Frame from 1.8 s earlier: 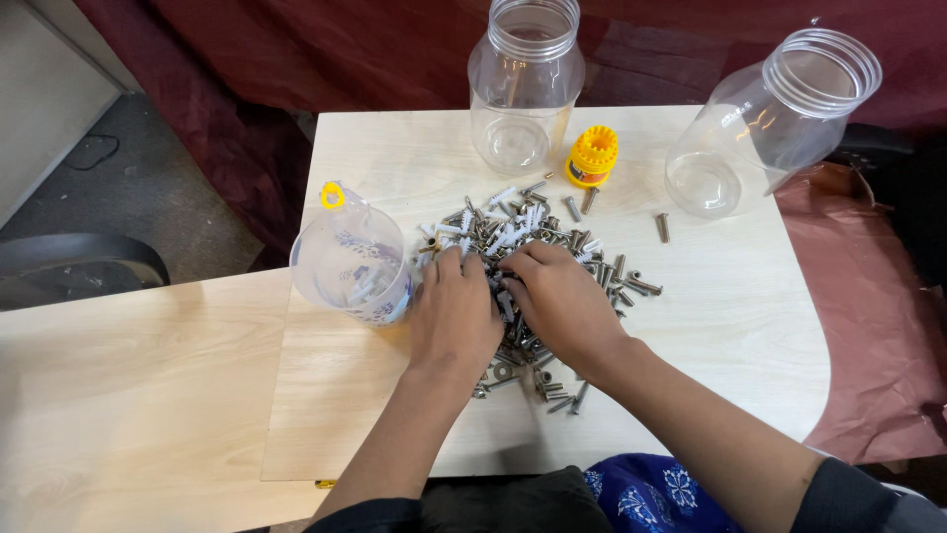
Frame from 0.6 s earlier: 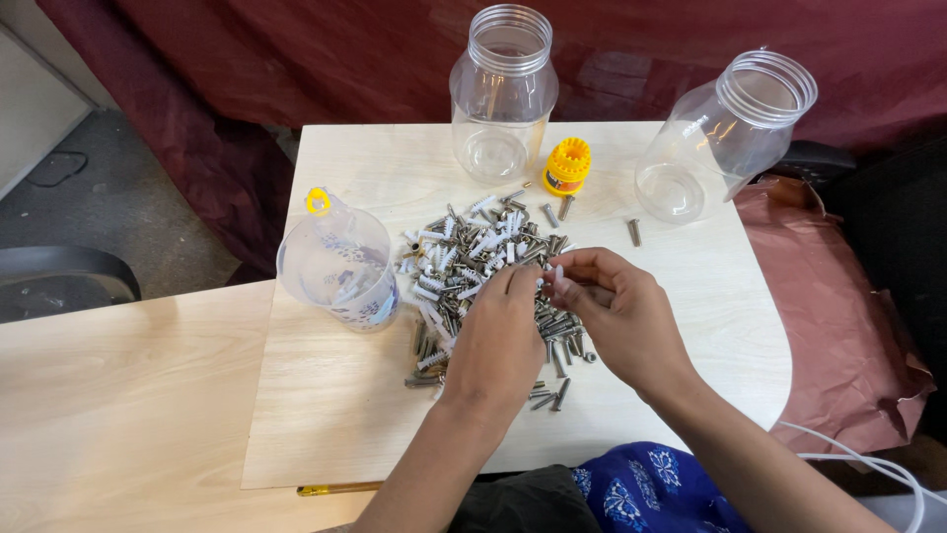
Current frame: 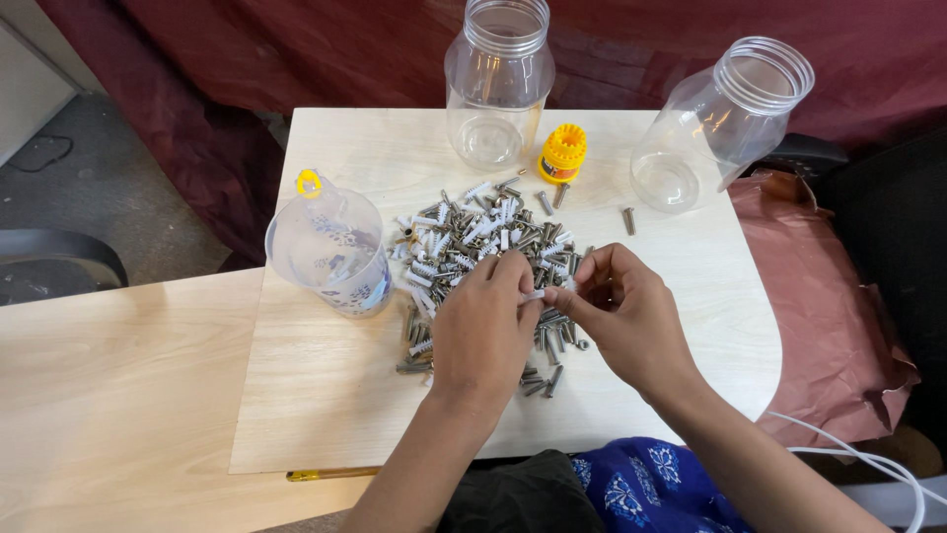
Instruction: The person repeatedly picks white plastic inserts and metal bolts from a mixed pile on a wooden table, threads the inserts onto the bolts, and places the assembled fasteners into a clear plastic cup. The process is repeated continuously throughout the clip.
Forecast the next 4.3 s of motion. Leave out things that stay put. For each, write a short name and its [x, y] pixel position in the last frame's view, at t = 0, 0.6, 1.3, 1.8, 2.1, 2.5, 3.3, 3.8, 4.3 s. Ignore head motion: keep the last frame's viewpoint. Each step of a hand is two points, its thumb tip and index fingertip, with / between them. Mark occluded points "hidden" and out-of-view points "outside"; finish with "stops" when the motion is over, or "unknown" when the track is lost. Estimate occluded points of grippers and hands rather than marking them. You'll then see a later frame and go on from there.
white ribbed plastic insert: [570, 286] [562, 275] [571, 276] [565, 273] [571, 270] [569, 276] [555, 280] [494, 293] [428, 279]
white ribbed plastic insert: [531, 296] [527, 280] [537, 281] [537, 281] [526, 274] [524, 290] [527, 302] [467, 314] hidden
left hand: [537, 301]/[522, 285] [541, 292]/[528, 266] [544, 282]/[541, 265] [557, 283]/[541, 276] [536, 277]/[531, 267] [542, 292]/[522, 281] [528, 307]/[528, 292] [473, 323]/[473, 309] [396, 297]/[394, 268]
right hand: [551, 292]/[579, 287] [554, 285]/[553, 274] [559, 285]/[551, 260] [561, 278]/[554, 267] [559, 279]/[565, 275] [549, 288]/[573, 283] [548, 287]/[536, 272] [490, 305]/[488, 284] [435, 277]/[438, 261]

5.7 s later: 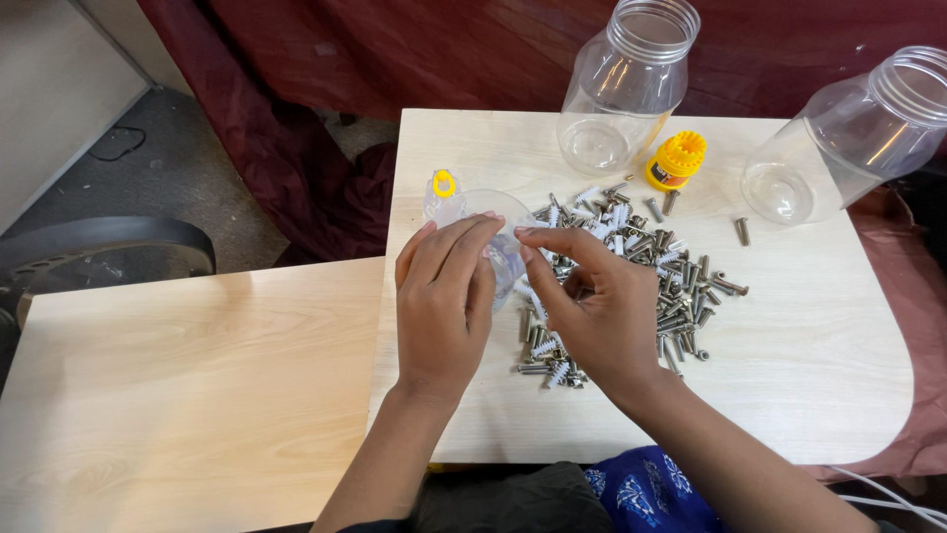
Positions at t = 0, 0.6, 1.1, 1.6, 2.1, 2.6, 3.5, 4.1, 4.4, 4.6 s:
white ribbed plastic insert: hidden hidden hidden hidden hidden hidden [666, 237] [692, 224] [702, 259] [713, 271]
left hand: [481, 254]/[498, 221] [481, 258]/[495, 229] [480, 257]/[494, 217] [504, 243]/[509, 205] [655, 288]/[676, 252] [649, 286]/[657, 249] [615, 223]/[603, 203] [641, 204]/[637, 196] [674, 237]/[672, 225] [703, 263]/[701, 249]
right hand: [527, 257]/[524, 239] [530, 257]/[527, 241] [529, 261]/[527, 238] [560, 273]/[544, 237] [739, 270]/[723, 250] [751, 292]/[747, 267] [673, 244]/[666, 227] [698, 239]/[698, 229] [720, 270]/[691, 249] [726, 282]/[699, 263]

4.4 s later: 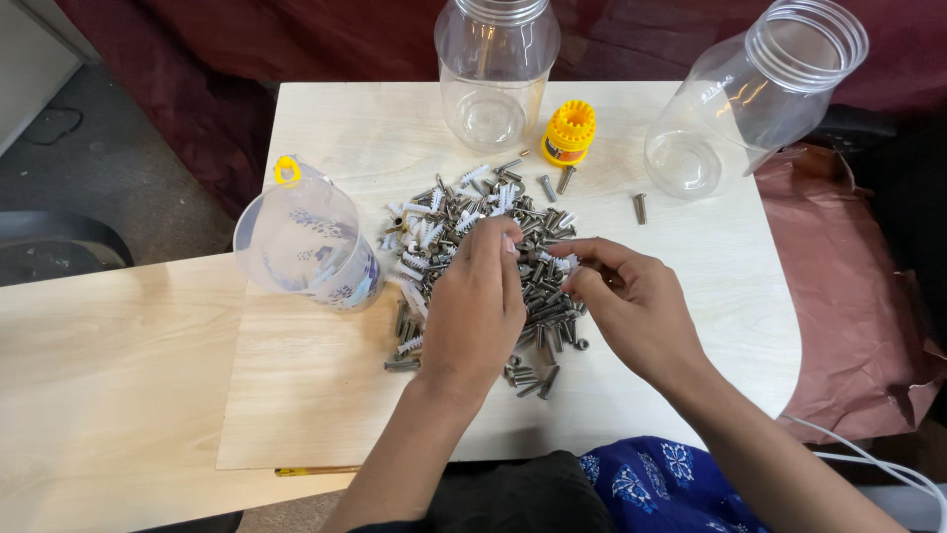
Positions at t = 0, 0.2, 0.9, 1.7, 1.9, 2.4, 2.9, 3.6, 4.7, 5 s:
white ribbed plastic insert: [564, 264] [566, 278] [576, 294] [579, 284] [588, 281] [586, 300] [590, 310] [578, 311] [583, 303] [590, 285]
white ribbed plastic insert: hidden [537, 274] [548, 296] [541, 283] [539, 277] [547, 303] [537, 313] hidden [547, 315] [545, 323]
left hand: [509, 247]/[508, 233] [532, 275]/[533, 259] [566, 305]/[544, 286] [532, 294]/[540, 263] [520, 297]/[537, 247] [550, 306]/[547, 298] [549, 319]/[533, 309] [515, 316]/[545, 266] [538, 328]/[548, 291] [557, 332]/[547, 312]
right hand: [579, 275]/[556, 252] [575, 291]/[555, 269] [562, 308]/[566, 301] [574, 299]/[565, 275] [586, 292]/[568, 274] [573, 309]/[578, 303] [569, 319]/[593, 315] [591, 297]/[572, 286] [577, 312]/[563, 303] [581, 294]/[568, 261]

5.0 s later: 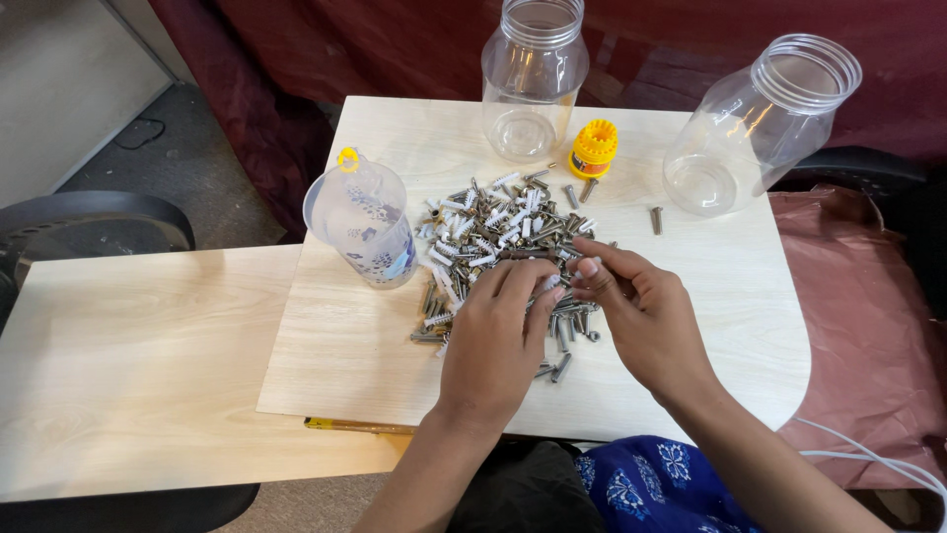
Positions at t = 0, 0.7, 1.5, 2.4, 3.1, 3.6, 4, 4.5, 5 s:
white ribbed plastic insert: [593, 262] [533, 230] [398, 179] [375, 197] hidden hidden hidden hidden hidden
white ribbed plastic insert: [549, 281] [506, 226] hidden [363, 197] hidden hidden hidden hidden hidden
left hand: [559, 289]/[551, 272] [494, 272]/[503, 228] [370, 203]/[369, 187] [355, 203]/[367, 189] [362, 219]/[374, 198] [347, 225]/[363, 204] [348, 248]/[324, 203] [473, 286]/[483, 246] [554, 309]/[529, 245]
right hand: [584, 267]/[576, 242] [534, 241]/[531, 222] [392, 191]/[401, 165] [377, 216]/[380, 192] [376, 225]/[371, 201] [378, 236]/[374, 206] [416, 224]/[411, 206] [534, 265]/[528, 247] [583, 318]/[589, 263]

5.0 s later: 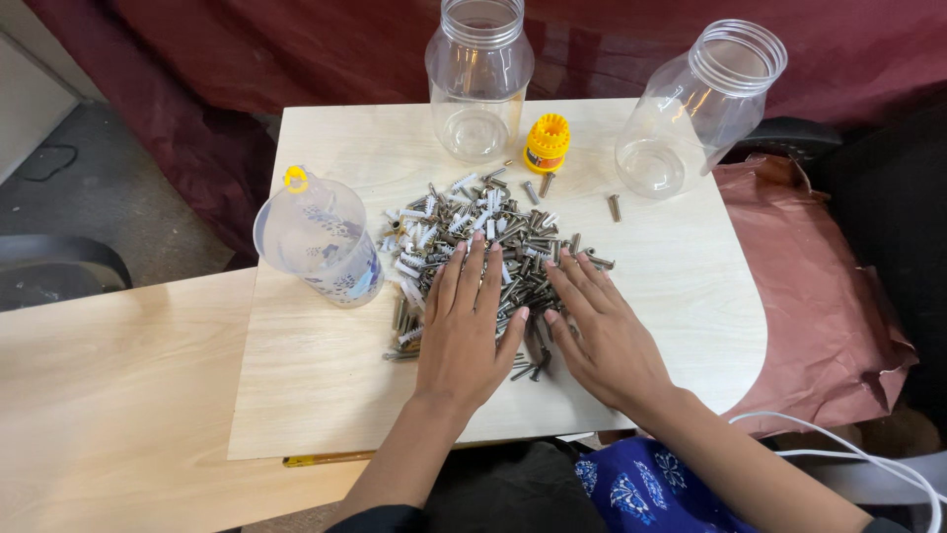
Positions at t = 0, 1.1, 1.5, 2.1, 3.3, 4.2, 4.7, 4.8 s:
white ribbed plastic insert: hidden hidden hidden hidden [553, 296] [530, 298] [539, 284] [544, 284]
left hand: [522, 311]/[491, 249] [494, 302]/[485, 260] [478, 278]/[467, 237] [466, 237]/[474, 221] [501, 299]/[501, 282] [520, 312]/[499, 302] [503, 298]/[499, 274] [493, 298]/[494, 264]
right hand: [551, 316]/[552, 262] [565, 308]/[563, 262] [557, 291]/[561, 251] [503, 241]/[492, 230] [569, 276]/[553, 286] [526, 316]/[520, 295] [541, 288]/[529, 259] [543, 287]/[530, 260]

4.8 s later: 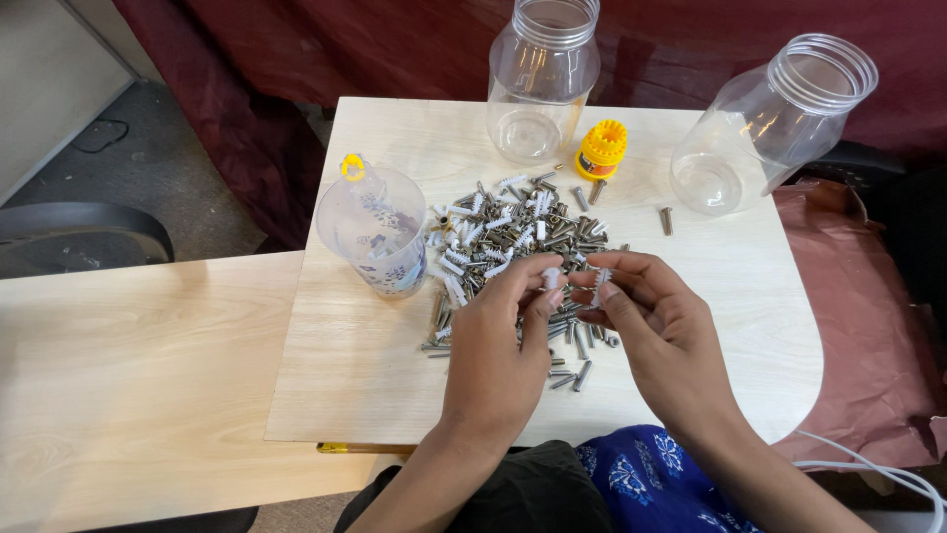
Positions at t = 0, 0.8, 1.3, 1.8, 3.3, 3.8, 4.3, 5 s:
white ribbed plastic insert: [601, 286] [600, 287] [584, 286] [546, 282] hidden hidden hidden hidden
white ribbed plastic insert: [552, 278] [562, 302] [550, 275] [500, 296] hidden hidden hidden hidden
left hand: [552, 294]/[556, 260] [581, 309]/[564, 291] [542, 294]/[557, 253] [497, 300]/[504, 274] [331, 250]/[327, 207] [349, 253]/[346, 208] [416, 265]/[423, 224] [521, 289]/[529, 254]
right hand: [602, 289]/[588, 261] [605, 289]/[590, 267] [585, 289]/[576, 267] [533, 295]/[542, 275] [370, 244]/[383, 226] [375, 255]/[384, 217] [449, 264]/[460, 232] [580, 287]/[590, 261]

